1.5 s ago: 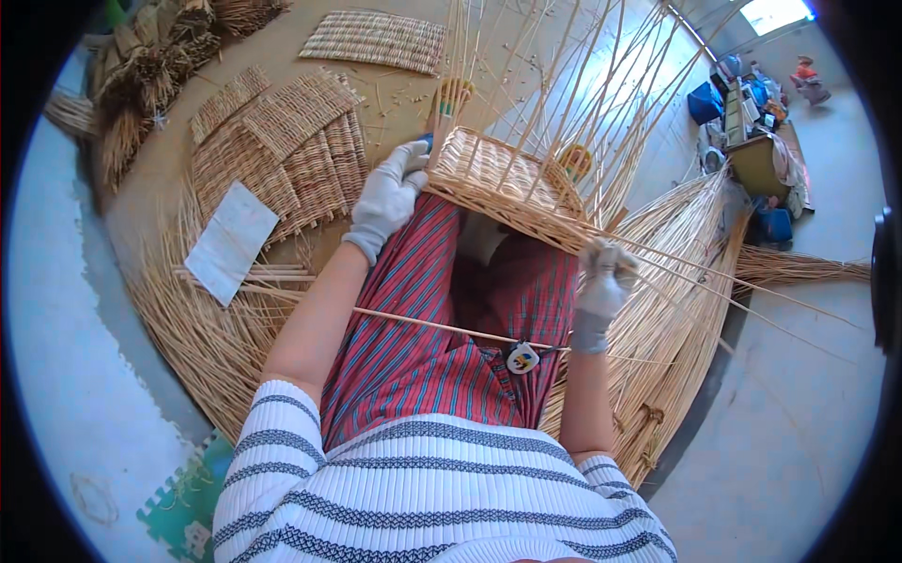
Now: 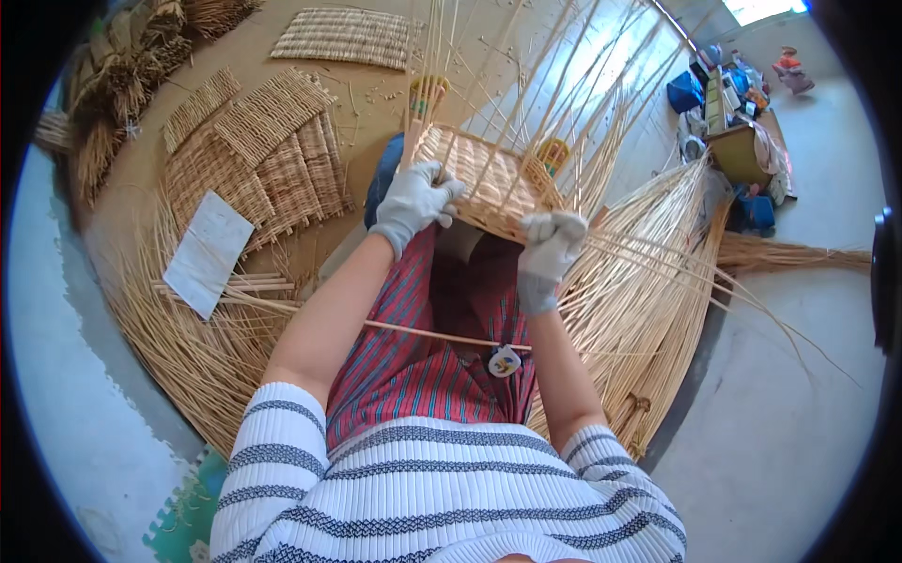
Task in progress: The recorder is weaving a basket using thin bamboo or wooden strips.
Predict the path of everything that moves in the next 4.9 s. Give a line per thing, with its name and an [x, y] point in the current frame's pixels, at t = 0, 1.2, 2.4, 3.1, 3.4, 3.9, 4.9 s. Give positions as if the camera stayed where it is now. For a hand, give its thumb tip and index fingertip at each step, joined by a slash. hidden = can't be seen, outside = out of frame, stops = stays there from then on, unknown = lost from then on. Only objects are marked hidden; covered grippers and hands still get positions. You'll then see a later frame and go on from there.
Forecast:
woven wicker basket with upright stakes: [486, 183] [488, 186] [487, 187] [521, 177] [520, 178] [513, 178] [503, 172]
thin wicker strip: [655, 262] [610, 188] hidden hidden hidden hidden hidden
thin wicker strip: [444, 336] [444, 336] [444, 336] [364, 240] [376, 430] [380, 403] [573, 248]
left hand: [469, 183]/[453, 191] [513, 195]/[500, 200] [545, 227]/[545, 200] [351, 177]/[346, 154] [397, 205]/[397, 178] [400, 205]/[404, 160] [388, 102]/[421, 150]
right hand: [575, 201]/[562, 201] [597, 186]/[604, 175] [509, 290]/[523, 272] [403, 293]/[391, 249] [308, 295]/[311, 256] [335, 264]/[340, 227] [494, 208]/[505, 213]

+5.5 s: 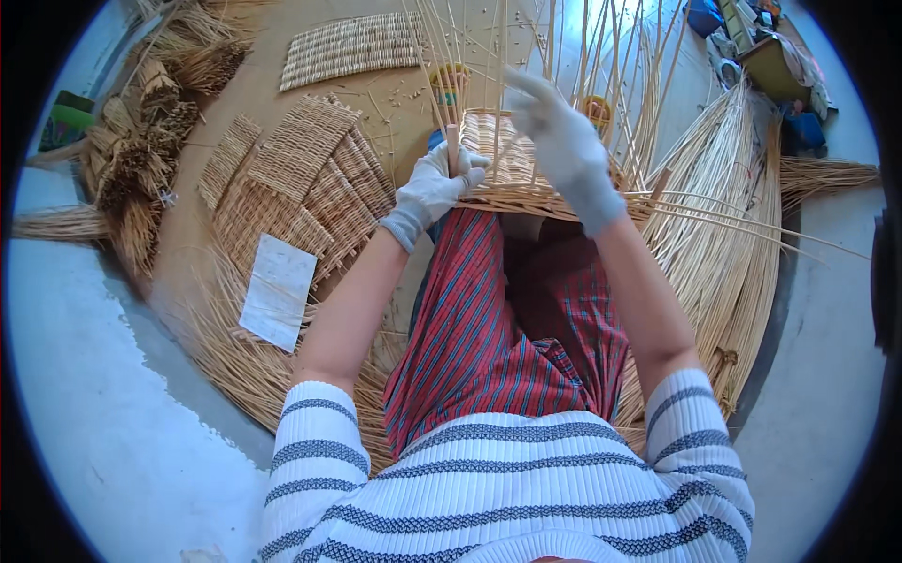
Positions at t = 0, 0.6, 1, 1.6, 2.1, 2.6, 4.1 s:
woven wicker basket with upright stakes: [536, 169] [538, 164] [541, 163] [539, 166] [562, 177] [545, 171] [567, 111]
thin wicker strip: [510, 84] [686, 185] [718, 183] [643, 161] [755, 227] [638, 90] hidden
left hand: [480, 174]/[474, 164] [476, 156]/[467, 158] [532, 177]/[527, 173] [538, 169]/[529, 175] [546, 150]/[527, 152] [597, 170]/[583, 184] [535, 126]/[529, 79]
right hand: [518, 128]/[519, 81] [600, 183]/[595, 170] [594, 181]/[590, 172] [620, 157]/[634, 136] [662, 187]/[666, 182] [635, 117]/[647, 91] [550, 130]/[584, 84]

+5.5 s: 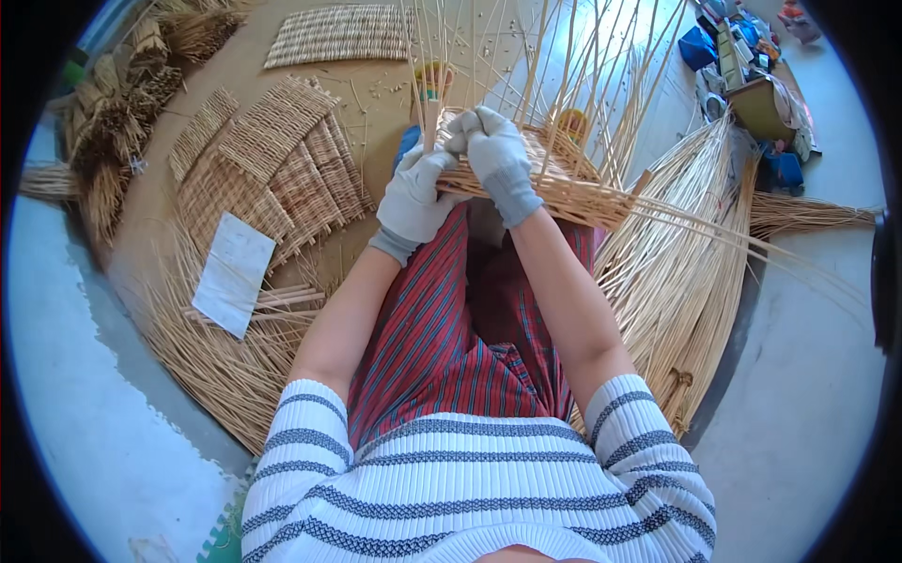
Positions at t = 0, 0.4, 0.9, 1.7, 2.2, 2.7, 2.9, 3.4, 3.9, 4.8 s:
woven wicker basket with upright stakes: [533, 172] [569, 179] [580, 243] [518, 179] [496, 177] [508, 174] [506, 177] [499, 172] [499, 171] [507, 184]
left hand: [462, 196]/[448, 159] [442, 198]/[432, 141] [554, 335]/[603, 341] [594, 181]/[603, 179] [585, 210]/[601, 201] [601, 253]/[609, 231] [602, 250]/[606, 235] [597, 249]/[606, 232] [583, 241]/[586, 223] [563, 328]/[574, 321]
right hand: [464, 116]/[451, 125] [586, 103]/[556, 106] [690, 350]/[677, 325] [607, 218]/[606, 227] [605, 224]/[600, 227] [652, 179]/[620, 188] [648, 176]/[625, 194] [624, 167]/[613, 168] [544, 306]/[540, 305] [555, 268]/[569, 269]

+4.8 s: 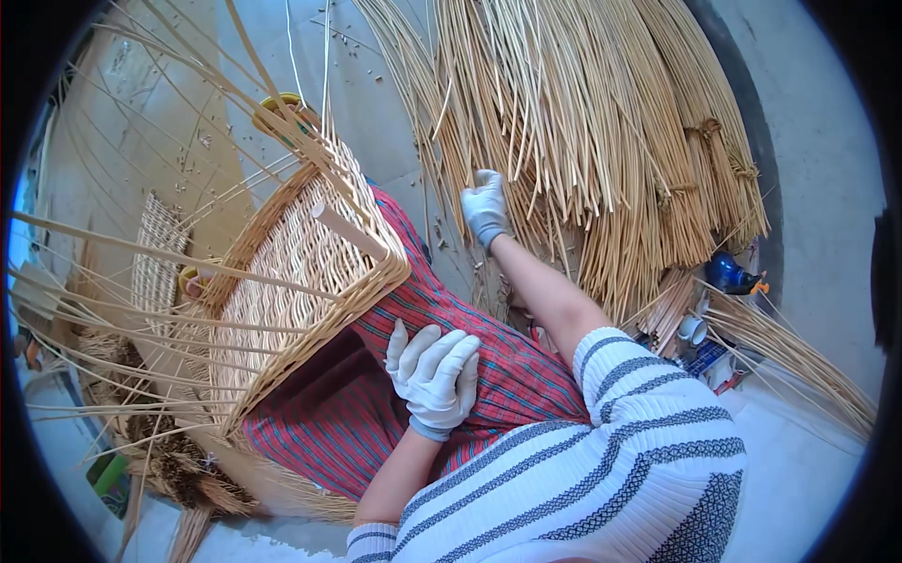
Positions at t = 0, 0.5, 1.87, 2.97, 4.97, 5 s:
small bunch of wicker strips: [486, 162] [486, 162] [491, 161] [541, 249] [490, 428] [490, 428]
left hand: [474, 352]/[474, 341] [476, 354]/[476, 344] [477, 351]/[478, 344] [428, 336]/[433, 306] [424, 327]/[404, 308] [408, 318]/[380, 299]
right hand: [464, 193]/[479, 175] [488, 193]/[497, 184] [477, 184]/[476, 173] [529, 167]/[488, 156] [457, 195]/[456, 187] [451, 193]/[451, 187]

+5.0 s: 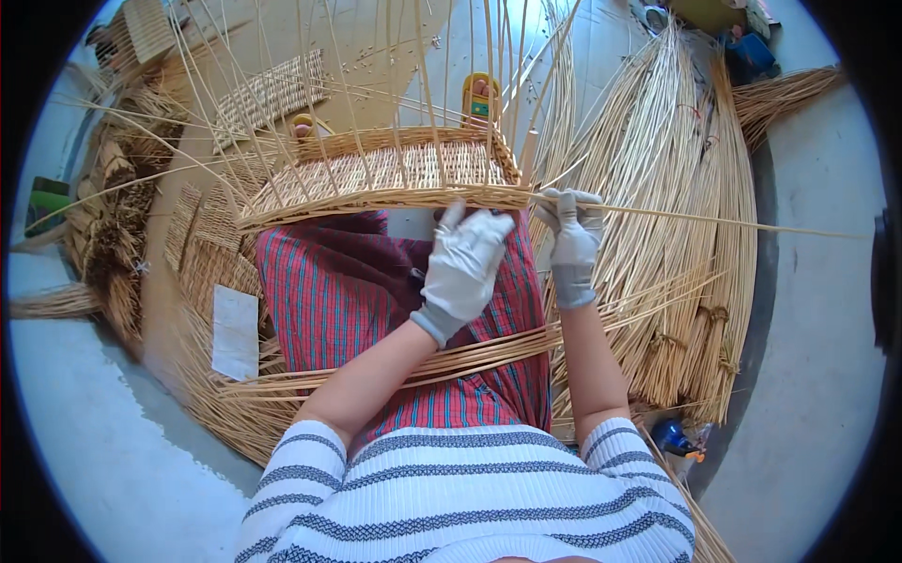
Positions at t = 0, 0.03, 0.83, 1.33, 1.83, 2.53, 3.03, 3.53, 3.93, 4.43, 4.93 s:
thin wicker strip: [648, 213] [648, 211] [592, 151] [598, 164] [619, 150] [601, 163] [634, 148] [645, 163] [360, 197] [309, 157] [580, 86]
left hand: [500, 250]/[502, 225] [497, 235]/[498, 207] [500, 181]/[479, 185] [493, 179]/[476, 158] [515, 206]/[528, 168] [522, 207]/[534, 187] [513, 210]/[522, 158] [512, 209]/[513, 161] [492, 192]/[490, 170] [443, 166]/[437, 160] [578, 144]/[577, 99]
right hand: [572, 196]/[571, 195] [568, 194]/[567, 194] [559, 137]/[567, 140] [558, 159]/[571, 153] [558, 152]/[561, 153] [512, 93]/[502, 125] [610, 168]/[581, 158] [605, 174]/[569, 188] [504, 143]/[505, 150] [496, 172]/[521, 163] [514, 156]/[525, 145]

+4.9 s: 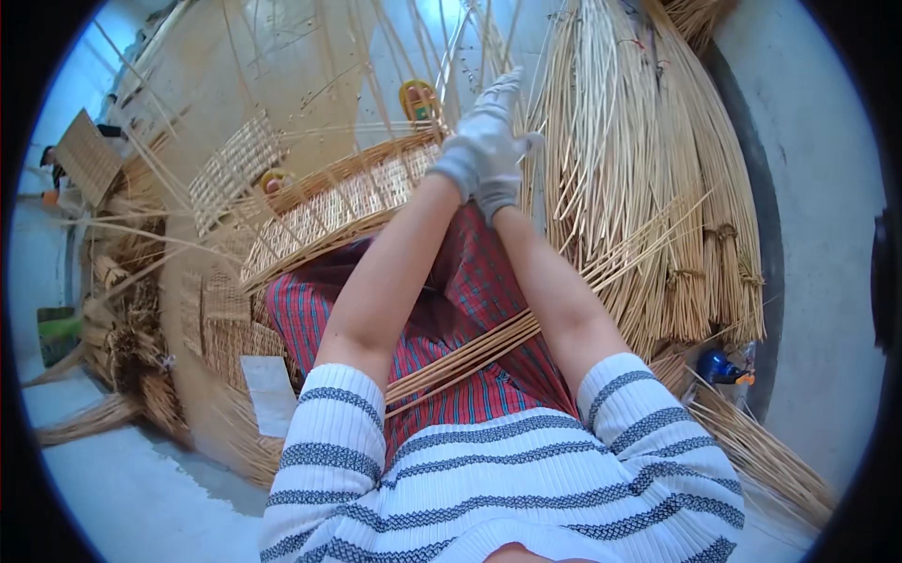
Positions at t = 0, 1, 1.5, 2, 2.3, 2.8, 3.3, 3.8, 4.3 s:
thin wicker strip: hidden [469, 358] [499, 192] [583, 158] [509, 123] [582, 129] [581, 102] [576, 125] [576, 125]
thin wicker strip: hidden hidden hidden [478, 348] [478, 348] [478, 348] [478, 348] [485, 343] [507, 206]
left hand: [518, 118]/[502, 77] [418, 224]/[416, 178] [357, 261]/[369, 246] [424, 226]/[411, 207] [447, 184]/[445, 181] [438, 175]/[438, 187] [447, 167]/[431, 184] [446, 173]/[434, 177] [391, 261]/[391, 257]
right hand: [471, 150]/[478, 136] [465, 343]/[455, 331] [498, 200]/[493, 177] [542, 160]/[546, 160] [494, 130]/[495, 116] [521, 138]/[528, 121] [514, 145]/[515, 140] [455, 349]/[452, 340] [460, 229]/[449, 208]

